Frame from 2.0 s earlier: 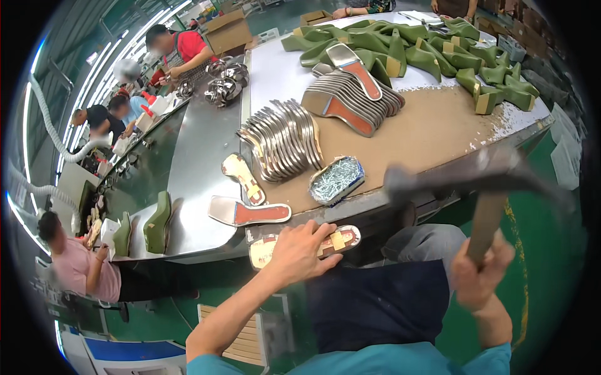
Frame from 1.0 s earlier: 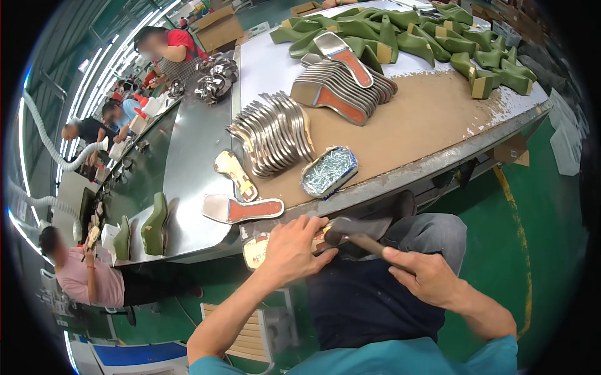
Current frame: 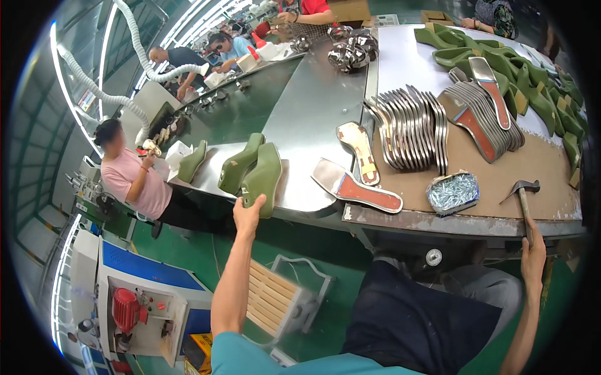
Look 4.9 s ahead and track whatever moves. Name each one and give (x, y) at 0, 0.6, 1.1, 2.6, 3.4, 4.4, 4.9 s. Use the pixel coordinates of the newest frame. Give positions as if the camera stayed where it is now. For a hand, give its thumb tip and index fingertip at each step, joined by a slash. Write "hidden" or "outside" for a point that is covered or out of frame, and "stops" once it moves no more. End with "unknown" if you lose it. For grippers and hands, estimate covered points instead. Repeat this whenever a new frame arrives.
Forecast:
wooden-handled hammer: (525, 206) (528, 201) (531, 197) (462, 207) (467, 179) (519, 208) (509, 220)
green shoe last with insole: (262, 178) (240, 158) (242, 155) (362, 141) (326, 140) (246, 160) (247, 155)
green shoe last with insole: (239, 164) (239, 164) (239, 164) (239, 164) (239, 164) (239, 164) (218, 169)
left hand: (263, 196)/(254, 195) (239, 169)/(220, 172) (239, 163)/(222, 158) (347, 121)/(368, 125) (342, 145)/(351, 133) (255, 167)/(233, 157) (214, 176)/(208, 173)
right hand: (529, 242)/(531, 218) (535, 233)/(537, 213) (538, 227)/(540, 210) (471, 263)/(479, 235) (457, 232)/(460, 215) (520, 239)/(526, 219) (509, 256)/(518, 234)

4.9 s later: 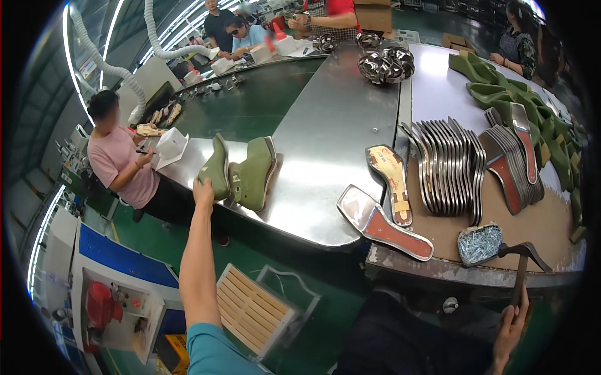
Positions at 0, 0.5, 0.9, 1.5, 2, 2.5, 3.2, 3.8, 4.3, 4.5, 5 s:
wooden-handled hammer: (521, 274) (358, 285) (288, 277) (538, 260) (546, 251) stops
green shoe last with insole: (215, 171) (217, 233) (236, 250) (210, 179) (233, 158) (231, 169) stops
silver and red insole: (383, 226) (383, 226) (383, 226) (383, 226) (383, 226) (394, 224) (457, 190) (430, 229) (463, 249) (478, 258) (516, 282)
green shoe last: hidden hidden hidden hidden hidden (549, 142) (549, 142) (562, 181) hidden (559, 290) hidden
silver and red insole: hidden hidden hidden hidden hidden (538, 178) (519, 153) stops
left hand: (210, 177)/(202, 172) (207, 237)/(232, 229) (224, 246)/(249, 240) (214, 186)/(200, 181) (241, 177)/(224, 177) (357, 209)/(347, 208) (412, 203)/(413, 197) (399, 251)/(396, 239) (482, 247)/(486, 250) (460, 249)/(468, 243) (448, 261)/(456, 211)
right hand: (513, 305)/(524, 285) (368, 323)/(376, 295) (301, 307)/(302, 292) (525, 293)/(538, 275) (541, 273)/(549, 263) (537, 195)/(542, 193) (508, 164)/(515, 162) (562, 198)/(561, 199) (522, 205)/(527, 184) (496, 256)/(516, 231) (480, 312)/(509, 284)

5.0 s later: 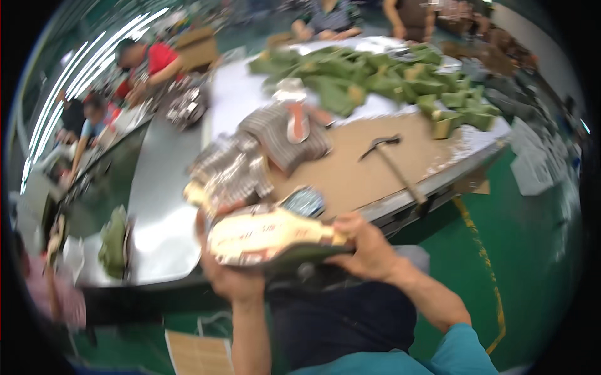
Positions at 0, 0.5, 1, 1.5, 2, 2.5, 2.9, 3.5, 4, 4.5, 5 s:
wooden-handled hammer: (396, 169) (396, 169) (396, 169) (396, 169) (396, 169) (388, 159) (401, 172) (365, 254) (367, 255) (356, 236) (381, 244)
silver and red insole: (277, 236) (264, 274) (263, 273) (264, 268) (261, 271) (265, 274) stops
green shoe last: (296, 257) (269, 286) (267, 290) (269, 290) (265, 284) hidden hidden hidden hidden hidden hidden
left hand: (202, 251)/(204, 212) (225, 272)/(221, 261) (294, 211)/(291, 206) (293, 206)/(292, 199) (285, 226)/(283, 221) (304, 264)/(304, 261) (301, 268)/(303, 264) (305, 279)/(300, 254) (302, 283)/(291, 257) stops
right hand: (326, 264)/(334, 228) (307, 282)/(297, 263) (302, 285)/(292, 261) (304, 282)/(297, 258) (304, 282)/(294, 259) (394, 191)/(391, 170) (408, 208)/(405, 187) (386, 286)/(385, 261) (390, 284)/(388, 262) (389, 270)/(386, 243) (385, 282)/(391, 258)

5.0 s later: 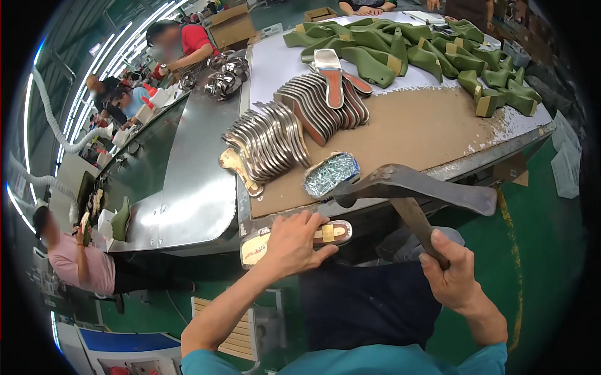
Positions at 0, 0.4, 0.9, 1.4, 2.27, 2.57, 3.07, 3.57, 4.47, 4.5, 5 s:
wooden-handled hammer: (415, 217) (422, 161) (436, 156) stops
silver and red insole: (296, 241) (306, 222) (180, 216) hidden hidden hidden hidden hidden hidden hidden hidden
green shoe last: hidden (321, 229) (167, 215) (169, 210) stops
silver and red insole: (331, 78) (331, 78) (331, 78) (325, 78) (275, 188) (322, 148) (312, 181) (282, 193) (291, 242) stops
green shoe last: (489, 102) (489, 102) (489, 102) (489, 102) (471, 92) (450, 122) (333, 247) (310, 216) (303, 232) (303, 232) hidden
left hand: (333, 251)/(323, 222) (313, 239)/(296, 207) (181, 230)/(171, 236) (231, 181)/(221, 168) (289, 206)/(282, 193) (335, 167)/(329, 155) (318, 224)/(345, 211) (227, 201)/(240, 169) (331, 174)/(329, 170) (330, 173)/(328, 168) (324, 231)/(324, 224)
right hand: (414, 260)/(423, 233) (444, 198)/(440, 178) (361, 124)/(367, 131) (333, 100)/(345, 99) (470, 107)/(473, 95) unknown

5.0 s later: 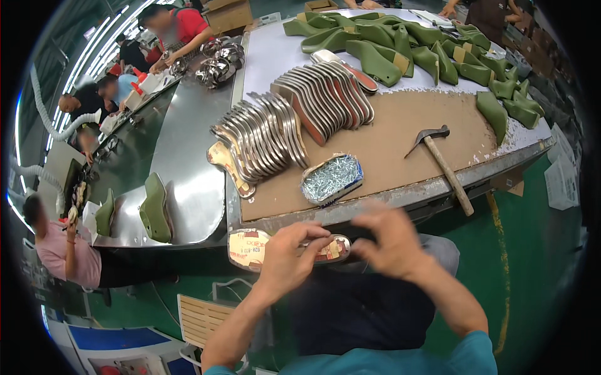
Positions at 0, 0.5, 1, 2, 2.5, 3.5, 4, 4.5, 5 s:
wooden-handled hammer: (444, 169) (456, 154) (409, 242) (380, 251) (389, 239) (442, 160) (445, 159) (443, 154) (439, 154)
silver and red insole: (288, 248) (290, 249) (291, 247) (293, 245) (292, 245) (220, 218) (198, 208) (143, 212) hidden
green shoe last: hidden hidden hidden hidden hidden (168, 210) (180, 201) (131, 210) (129, 211)
yellow-backed insole: (229, 168) (229, 168) (229, 168) (229, 168) (229, 168) (229, 168) (229, 168) (229, 168) (203, 152)
left hand: (324, 240)/(325, 233) (331, 243)/(332, 239) (336, 247)/(337, 239) (324, 265)/(323, 233) (323, 265)/(321, 234) (171, 223)/(161, 229) (180, 212)/(160, 216) (127, 214)/(114, 214) (200, 159)/(200, 163)
right hand: (363, 241)/(365, 214) (463, 185)/(464, 163) (418, 280)/(414, 258) (406, 289)/(412, 263) (401, 280)/(406, 258) (455, 191)/(451, 173) (456, 187)/(454, 170) (456, 184)/(455, 168) (442, 143)/(447, 128)

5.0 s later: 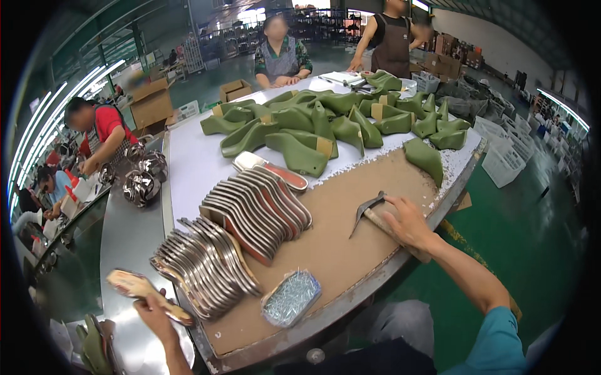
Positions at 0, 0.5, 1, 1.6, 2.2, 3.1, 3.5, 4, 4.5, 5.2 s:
wooden-handled hammer: (383, 223) (383, 223) (383, 223) (383, 223) (383, 223) (383, 223) (383, 223) (383, 223) (386, 259) (392, 307)
yellow-backed insole: (148, 295) (155, 327) (205, 334) (267, 343) (270, 368) (285, 368) (284, 368) (284, 373) stops
green shoe last: (314, 142) (314, 142) (321, 156) (279, 343) (287, 368) outside outside hidden hidden hidden
green shoe last: (298, 155) (294, 156) (295, 167) stops
left hand: (147, 295)/(148, 298) (172, 365)/(184, 355) (216, 348)/(214, 334) (292, 368)/(270, 332) (218, 369)/(203, 350) (287, 293)/(281, 289) (282, 309)/(281, 303) (310, 354)/(309, 350) (314, 355)/(311, 351) (312, 369)/(297, 344)
right hand: (382, 215)/(383, 199) (300, 174)/(308, 161) (342, 158)/(338, 160) (360, 357)/(332, 327) (323, 358)/(314, 336) (315, 364)/(299, 352) (316, 362)/(300, 352) (393, 261)/(393, 237) (421, 291)/(412, 269) (418, 342)/(415, 315)

